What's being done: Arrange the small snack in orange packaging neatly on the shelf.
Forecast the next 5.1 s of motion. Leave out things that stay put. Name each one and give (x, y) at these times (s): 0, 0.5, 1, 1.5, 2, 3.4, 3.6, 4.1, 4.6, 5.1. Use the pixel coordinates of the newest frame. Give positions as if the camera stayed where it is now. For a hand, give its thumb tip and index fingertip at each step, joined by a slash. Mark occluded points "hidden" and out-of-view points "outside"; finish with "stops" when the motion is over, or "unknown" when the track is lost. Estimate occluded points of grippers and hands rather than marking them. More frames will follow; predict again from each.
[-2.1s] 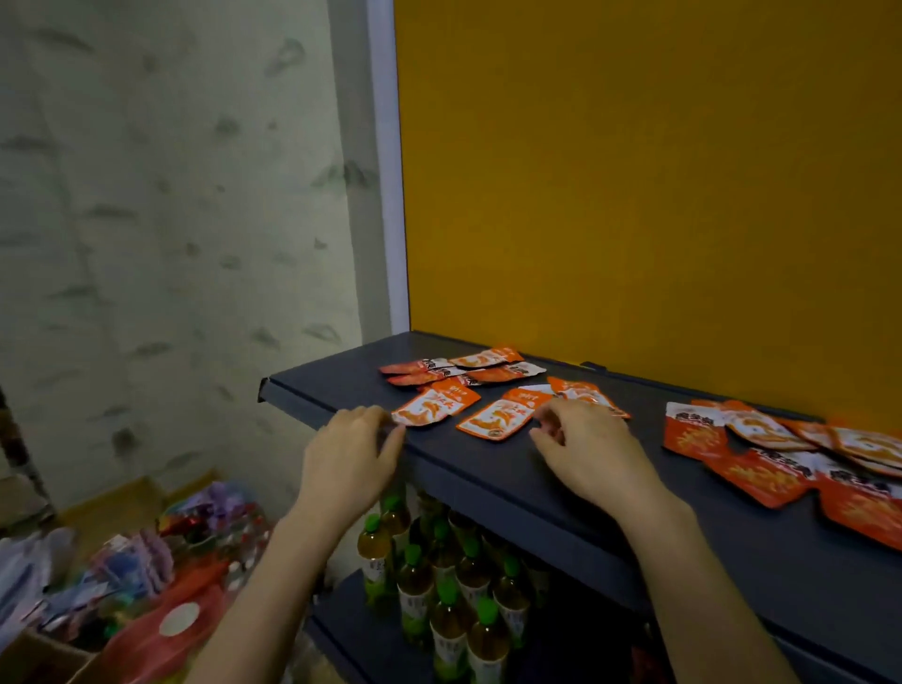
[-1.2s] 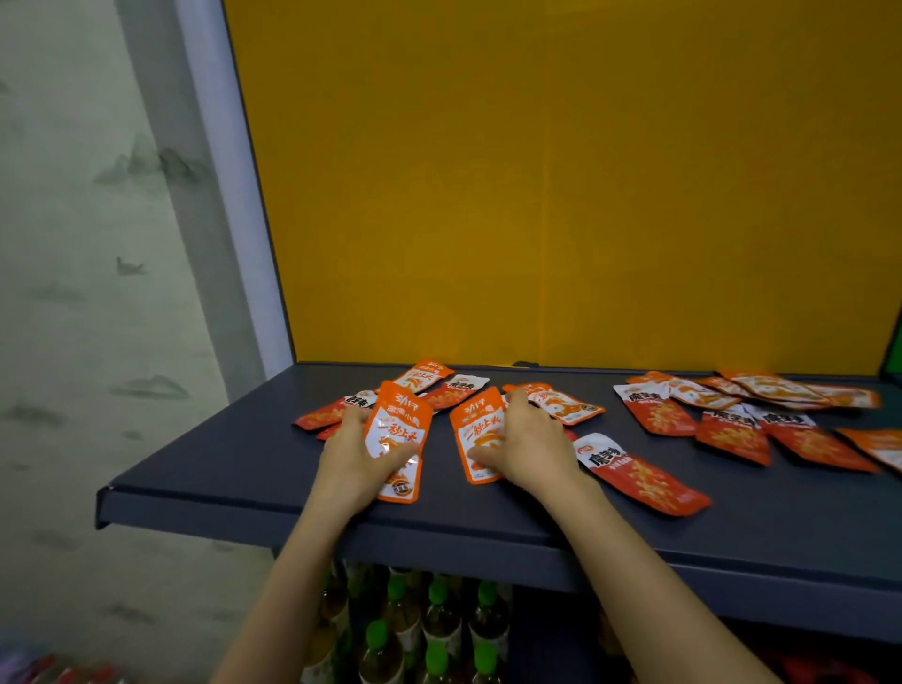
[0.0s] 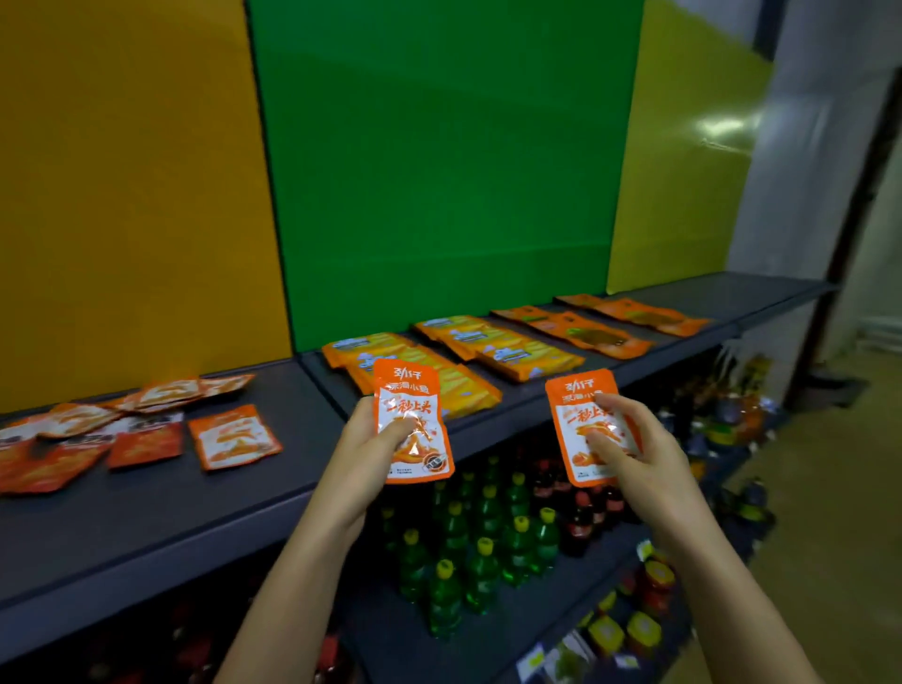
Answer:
small orange snack packet: (411, 420) (635, 391) (712, 329) (733, 310) (701, 286) (645, 290) (657, 287) (657, 287) hidden hidden
small orange snack packet: (592, 426) (786, 410) (804, 337) (800, 314) (761, 299) (684, 297) (690, 296) (729, 285) hidden hidden
left hand: (413, 414)/(416, 396) (645, 384)/(647, 371) (718, 324)/(721, 313) (741, 310)/(741, 299) (711, 284)/(696, 282) (636, 289)/(628, 292) (650, 280)/(640, 282) (711, 308)/(700, 310) (793, 452)/(793, 456) (821, 651)/(828, 668)
right hand: (588, 428)/(589, 394) (783, 411)/(785, 386) (804, 336)/(805, 320) (802, 313)/(799, 301) (763, 296)/(754, 288) (678, 296)/(671, 293) (684, 290)/(676, 290) (717, 296)/(708, 295) (734, 364)/(716, 362) (678, 415)/(651, 413)

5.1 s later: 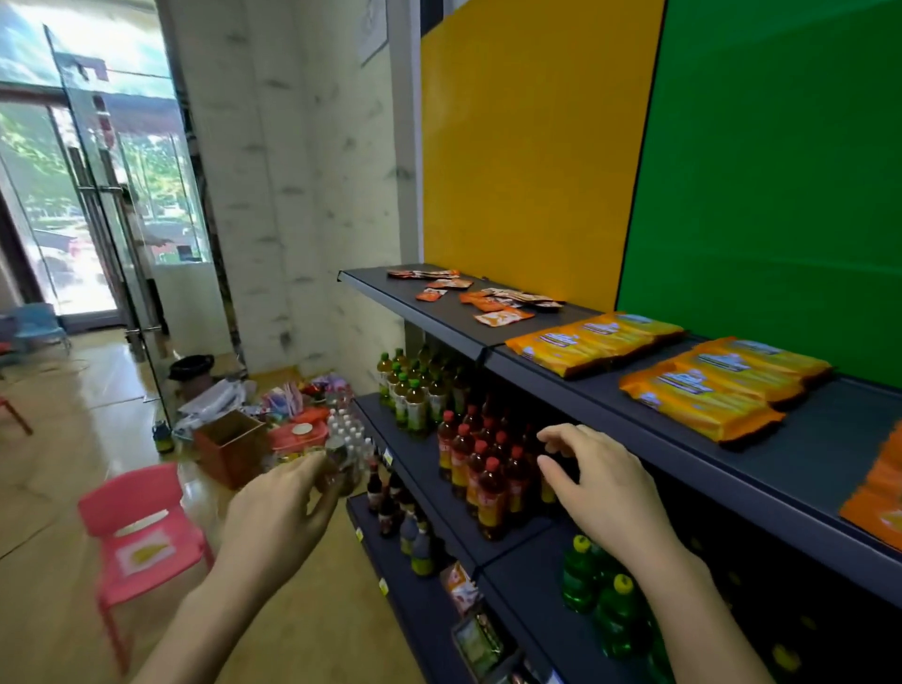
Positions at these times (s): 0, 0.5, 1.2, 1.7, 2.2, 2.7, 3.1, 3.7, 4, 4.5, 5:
small orange snack packet: (503, 317) (503, 317) (493, 315) (518, 324) (548, 294) (548, 296) (543, 304) (543, 288) (525, 253) (491, 370) outside
small orange snack packet: hidden hidden (542, 305) (542, 305) (542, 305) (542, 305) (536, 305) (535, 290) (516, 255) (486, 361) outside
small orange snack packet: hidden hidden (528, 296) (528, 296) (531, 295) (531, 282) (519, 260) (474, 248) (476, 241) (507, 305) (599, 492)
small orange snack packet: hidden hidden hidden hidden hidden (525, 295) (521, 271) (477, 261) (477, 255) (492, 325) (560, 514)
left hand: (343, 490)/(334, 481) (313, 383)/(310, 380) (409, 286)/(408, 286) (498, 274)/(485, 287) (534, 290)/(525, 298) (529, 288)/(531, 282) (522, 261)/(525, 261) (483, 250)/(481, 248) (483, 239)/(485, 235) (499, 301)/(517, 296) (590, 491)/(612, 486)
right hand: (539, 446)/(532, 423) (443, 337)/(445, 326) (484, 304)/(505, 304) (496, 313)/(532, 303) (530, 284)/(557, 274) (540, 292)/(537, 286) (532, 300)/(538, 295) (532, 282)/(530, 280) (511, 245)/(509, 242) (479, 334)/(482, 334) (493, 659)/(503, 672)

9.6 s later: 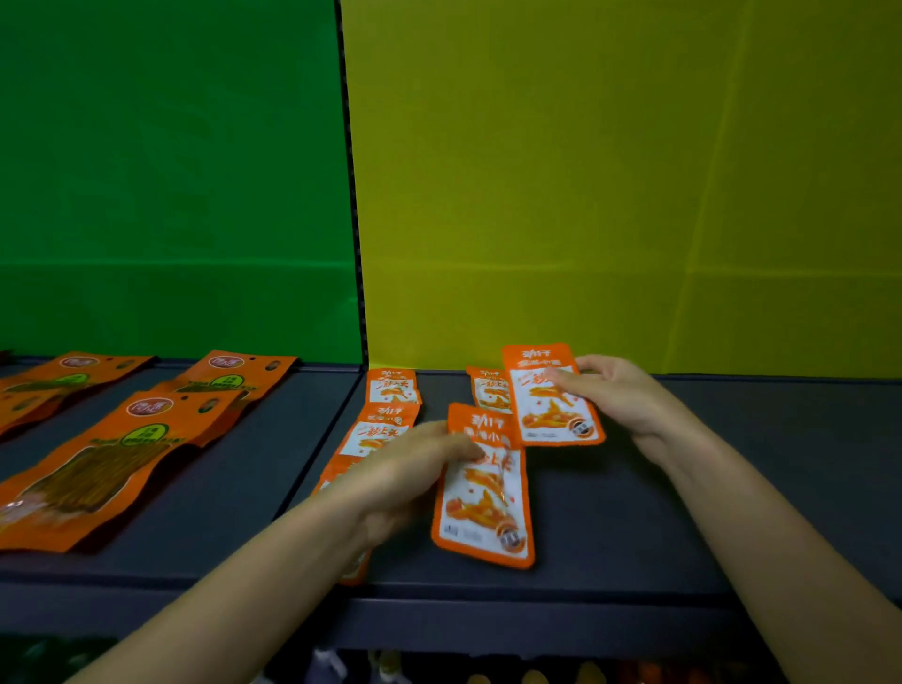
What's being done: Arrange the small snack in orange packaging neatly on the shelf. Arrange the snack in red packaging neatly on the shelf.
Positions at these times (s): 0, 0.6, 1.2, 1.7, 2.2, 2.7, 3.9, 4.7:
small orange snack packet: (551, 395) (509, 421) (508, 440) (482, 461) hidden hidden hidden hidden
small orange snack packet: (483, 485) (518, 522) (524, 523) (525, 523) hidden hidden hidden hidden
left hand: (486, 450)/(496, 445) (509, 470)/(473, 467) (507, 463)/(467, 459) (83, 485)/(77, 474) unknown
right hand: (541, 374)/(546, 375) (499, 402)/(503, 401) (503, 410)/(536, 395) (300, 432)/(296, 418) outside outside outside outside

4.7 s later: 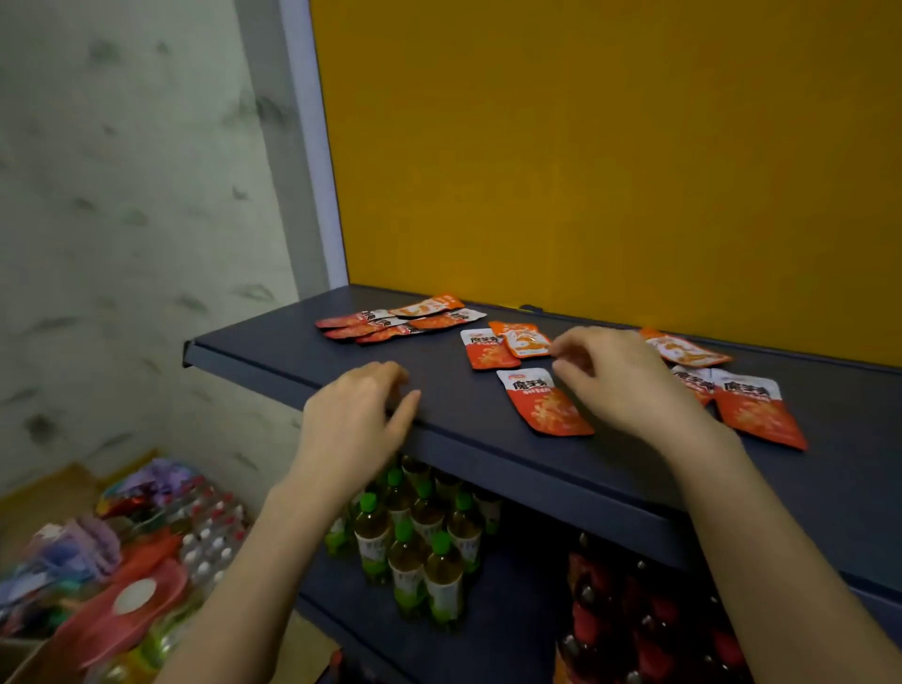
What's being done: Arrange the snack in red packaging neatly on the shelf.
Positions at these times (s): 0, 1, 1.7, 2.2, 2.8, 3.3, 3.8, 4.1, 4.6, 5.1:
small orange snack packet: (523, 338) (517, 338) (636, 282) (656, 336) (703, 280) hidden hidden hidden hidden hidden
small orange snack packet: (684, 348) (684, 348) (684, 348) (662, 348) (703, 303) outside hidden hidden hidden hidden
small orange snack packet: (427, 306) (438, 302) (428, 282) (449, 282) (490, 280) outside hidden hidden hidden hidden
left hand: (421, 380)/(412, 371) (449, 307)/(423, 294) (450, 288)/(414, 266) (471, 273)/(455, 259) (505, 260)/(497, 249) outside unknown
right hand: (554, 354)/(545, 344) (505, 338)/(548, 332) (638, 290)/(639, 289) (646, 343)/(664, 343) (689, 291)/(708, 286) outside unknown

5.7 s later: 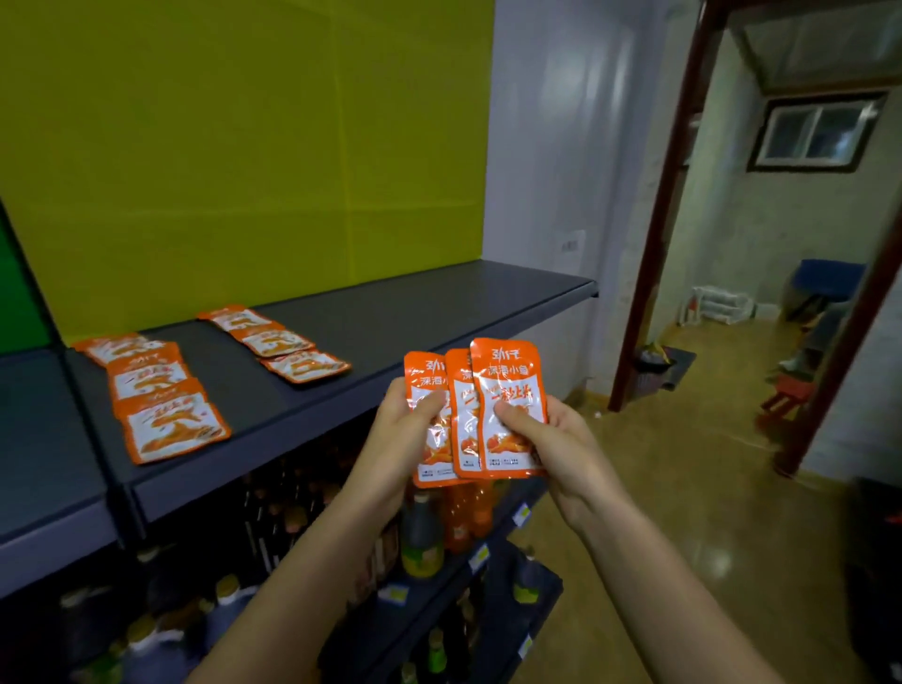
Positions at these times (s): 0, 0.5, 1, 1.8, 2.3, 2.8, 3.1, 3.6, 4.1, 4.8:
small orange snack packet: (509, 406) (381, 283) (323, 292) (319, 298) (319, 298) (319, 298) (319, 298) (319, 298) (319, 298) hidden
small orange snack packet: (479, 415) (359, 290) (267, 280) (317, 287) (400, 291) (349, 306) (345, 321) (356, 317) (356, 317) hidden
small orange snack packet: (434, 419) (329, 298) (245, 286) (296, 289) (383, 328) (393, 339) (396, 336) (391, 336) (391, 336) hidden
left hand: (444, 384)/(441, 378) (339, 282)/(328, 269) (245, 274)/(228, 270) (295, 276)/(280, 270) (366, 315)/(364, 315) (376, 316)/(354, 326) (375, 312)/(355, 327) (363, 291)/(344, 300) (83, 534)/(39, 571) unknown
right hand: (493, 400)/(491, 395) (368, 282)/(363, 281) (327, 289)/(318, 295) (322, 243)/(322, 270) (392, 273)/(388, 277) (345, 288)/(340, 294) (339, 301)/(342, 295) (356, 275)/(354, 284) (281, 369)/(262, 371) unknown

